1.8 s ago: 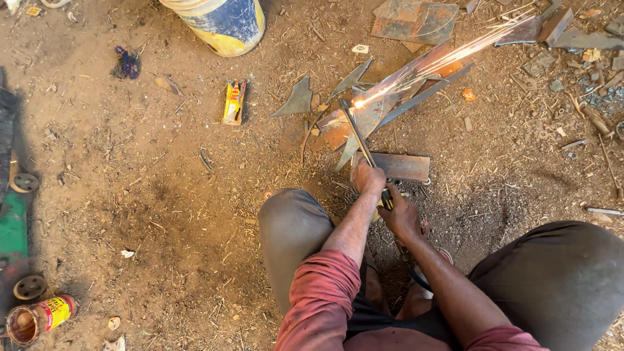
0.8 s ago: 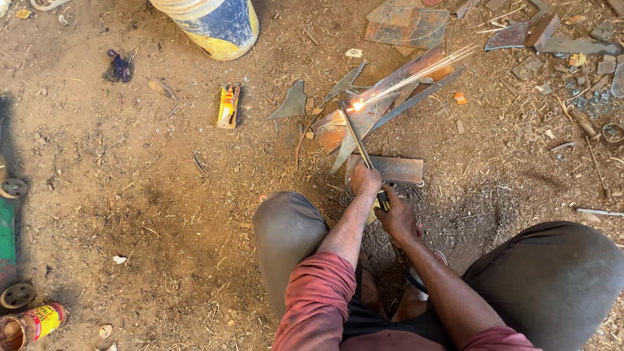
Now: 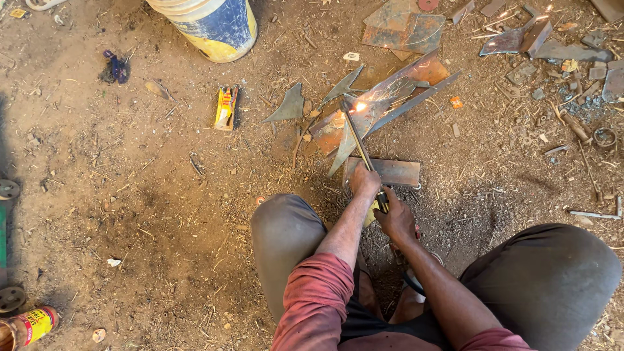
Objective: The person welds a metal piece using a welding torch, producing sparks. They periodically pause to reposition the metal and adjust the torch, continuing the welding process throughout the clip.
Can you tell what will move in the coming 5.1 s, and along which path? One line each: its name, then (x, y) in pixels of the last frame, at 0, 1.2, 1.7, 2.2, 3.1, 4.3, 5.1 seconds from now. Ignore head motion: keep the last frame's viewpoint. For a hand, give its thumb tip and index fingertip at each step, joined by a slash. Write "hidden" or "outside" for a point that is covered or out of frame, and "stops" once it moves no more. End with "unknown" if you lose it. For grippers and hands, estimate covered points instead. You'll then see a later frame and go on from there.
brass gas cutting torch: (367, 161) (374, 161) (375, 160) (377, 160) (380, 160) (402, 153) (414, 145)
left hand: (370, 175)/(367, 165) (377, 176)/(365, 160) (380, 177)/(370, 163) (383, 177)/(376, 163) (386, 179)/(374, 157) (379, 163)/(384, 145) (369, 184)/(369, 181)
right hand: (374, 213)/(386, 189) (378, 213)/(391, 188) (380, 212)/(393, 188) (381, 212)/(394, 188) (383, 210)/(396, 188) (396, 200)/(408, 177) (397, 193)/(411, 175)

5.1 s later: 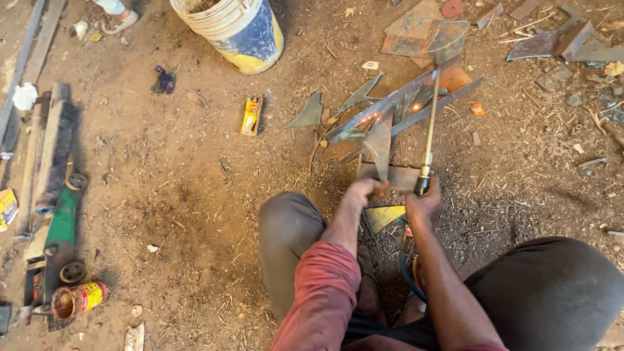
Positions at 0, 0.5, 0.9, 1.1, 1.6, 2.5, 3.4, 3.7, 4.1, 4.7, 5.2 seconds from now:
brass gas cutting torch: (429, 148) (448, 150) (443, 149) (444, 150) (456, 146) (407, 143) (365, 159) (358, 164) (347, 170) stops
long triangular steel piece: (379, 141) (355, 117) (356, 139) (362, 137) (367, 121) stops
left hand: (386, 186)/(386, 182) (390, 167)/(387, 164) (396, 176)/(390, 173) (403, 171)/(399, 167) (416, 125)/(416, 125) (410, 147)/(413, 159) (373, 163)/(365, 158) (363, 163)/(361, 167) (350, 173)/(358, 175) stops
right hand: (410, 195)/(425, 177) (419, 195)/(441, 178) (417, 193)/(438, 178) (418, 194)/(436, 179) (425, 191)/(446, 177) (403, 192)/(415, 178) (368, 198)/(375, 179) (365, 204)/(378, 183) (363, 213)/(369, 194) stops

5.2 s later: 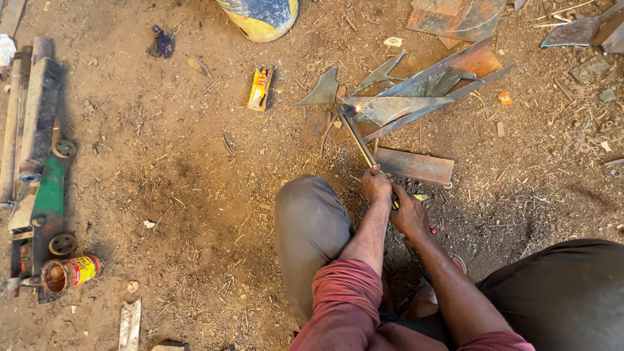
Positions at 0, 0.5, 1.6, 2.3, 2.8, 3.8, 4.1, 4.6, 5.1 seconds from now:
brass gas cutting torch: (370, 160) (370, 159) (370, 159) (371, 159) (371, 160) (376, 162) (378, 161) stops

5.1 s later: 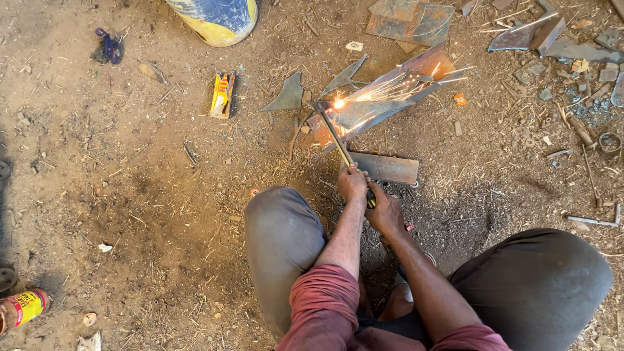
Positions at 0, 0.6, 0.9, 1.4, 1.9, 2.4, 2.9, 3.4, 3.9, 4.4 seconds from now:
brass gas cutting torch: (348, 160) (349, 159) (351, 159) (352, 159) (353, 159) (355, 159) (357, 160) (392, 156) (441, 191) (525, 213)
left hand: (351, 165)/(357, 164) (353, 165)/(359, 164) (354, 165)/(360, 164) (354, 164)/(361, 163) (357, 163)/(363, 164) (358, 165)/(363, 165) (361, 164)/(365, 163) (375, 132)/(368, 125) (254, 199)/(256, 206) (270, 238)/(259, 234)
right hand: (363, 207)/(370, 182) (364, 207)/(372, 184) (365, 205)/(373, 185) (365, 205)/(374, 185) (364, 205)/(374, 185) (365, 206)/(375, 185) (366, 205)/(377, 183) (376, 190)/(392, 173) (427, 174)/(442, 158) (513, 177)/(524, 163)

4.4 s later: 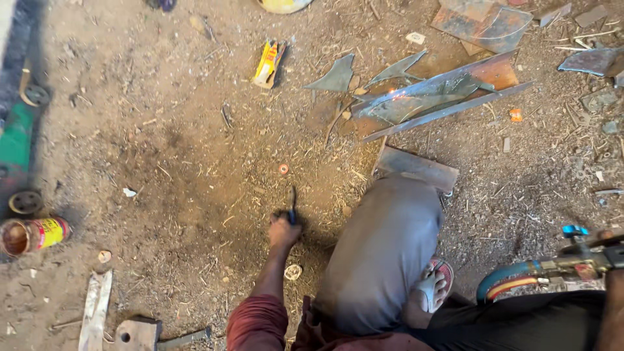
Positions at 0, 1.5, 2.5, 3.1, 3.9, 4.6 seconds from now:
brass gas cutting torch: (600, 259) (582, 232) (591, 231) (613, 215) (617, 166) (562, 166)
long triangular steel piece: (409, 106) (406, 109) (404, 123) (403, 118) stops
blue-handled pliers: (293, 207) (364, 123) (361, 160) (374, 159) (377, 166) hidden
left hand: (296, 220)/(285, 213) (360, 133)/(355, 126) (355, 169)/(355, 164) (370, 172)/(367, 163) (373, 185)/(368, 168) (376, 181)/(370, 164)
right hand: (596, 218)/(613, 204) (595, 210)/(597, 190) (590, 214)/(621, 195) (583, 211)/(616, 191) (544, 204)/(570, 176) (518, 204)/(535, 179)

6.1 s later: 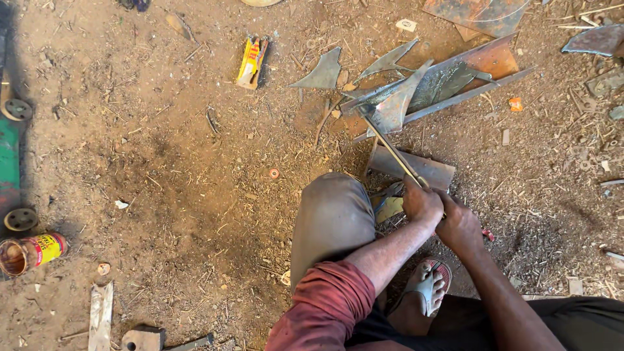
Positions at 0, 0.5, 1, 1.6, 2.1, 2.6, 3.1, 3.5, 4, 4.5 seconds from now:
left hand: (427, 187)/(414, 181) (428, 188)/(414, 181) (426, 189)/(411, 180) (425, 189)/(413, 183) (427, 189)/(414, 181) (427, 189)/(414, 181) (426, 188)/(413, 178) (427, 188)/(412, 172) (429, 186)/(415, 172) (430, 186)/(414, 167)

